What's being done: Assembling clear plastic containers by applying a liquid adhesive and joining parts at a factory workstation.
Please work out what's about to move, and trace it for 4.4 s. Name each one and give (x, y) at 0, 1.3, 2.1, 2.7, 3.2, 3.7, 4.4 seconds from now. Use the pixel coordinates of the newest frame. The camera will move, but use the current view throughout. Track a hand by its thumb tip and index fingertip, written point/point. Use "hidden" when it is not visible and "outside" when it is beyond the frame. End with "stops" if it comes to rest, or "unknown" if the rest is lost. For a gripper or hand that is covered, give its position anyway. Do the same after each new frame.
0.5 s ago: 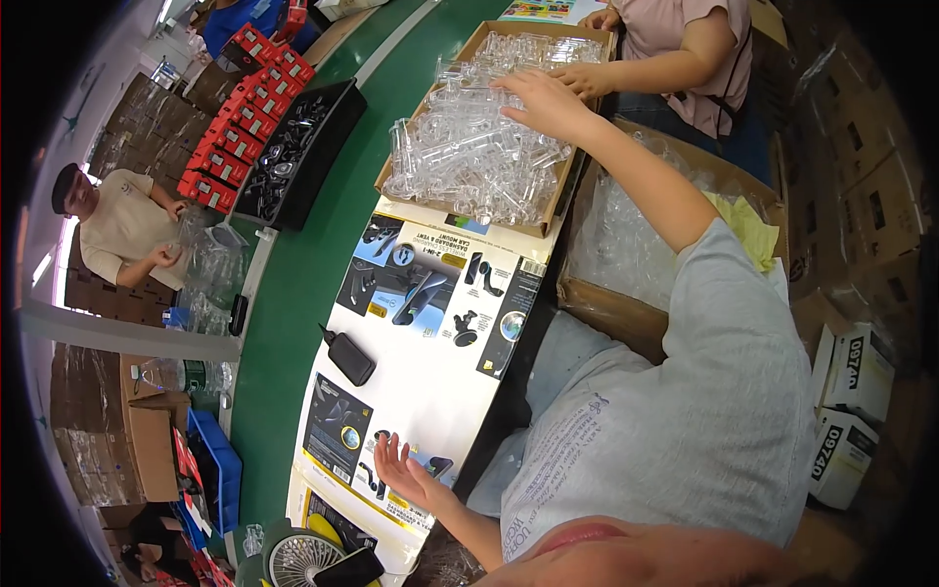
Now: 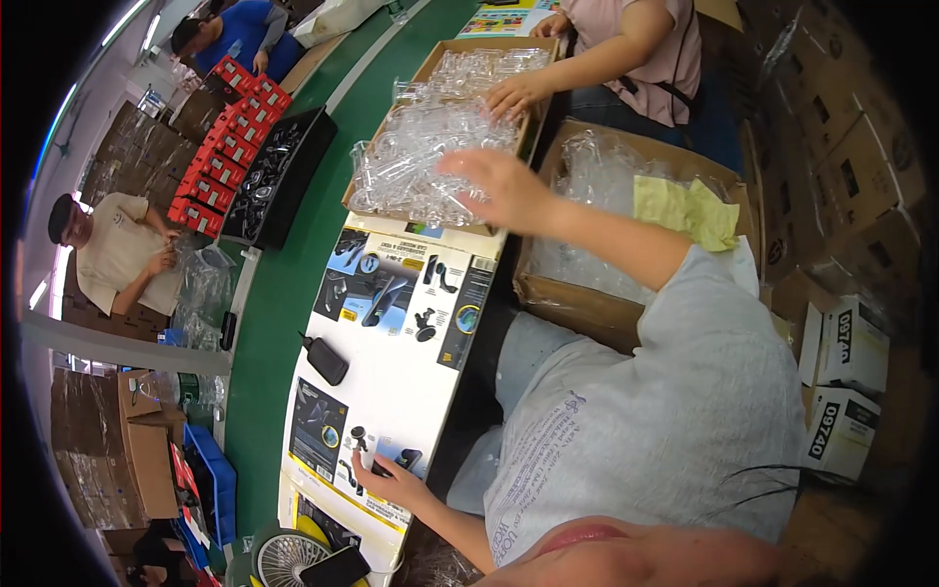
left hand: (374, 458)/(354, 454) (380, 450)/(370, 447) (371, 480)/(361, 471) (372, 488)/(365, 478) (374, 488)/(368, 478) (373, 482)/(368, 474) (374, 475)/(369, 468)
right hand: (462, 197)/(444, 172) (557, 323)/(534, 311) (574, 318)/(554, 304) (584, 315)/(563, 303) (584, 313)/(562, 302) (582, 307)/(561, 294) (582, 318)/(572, 308)

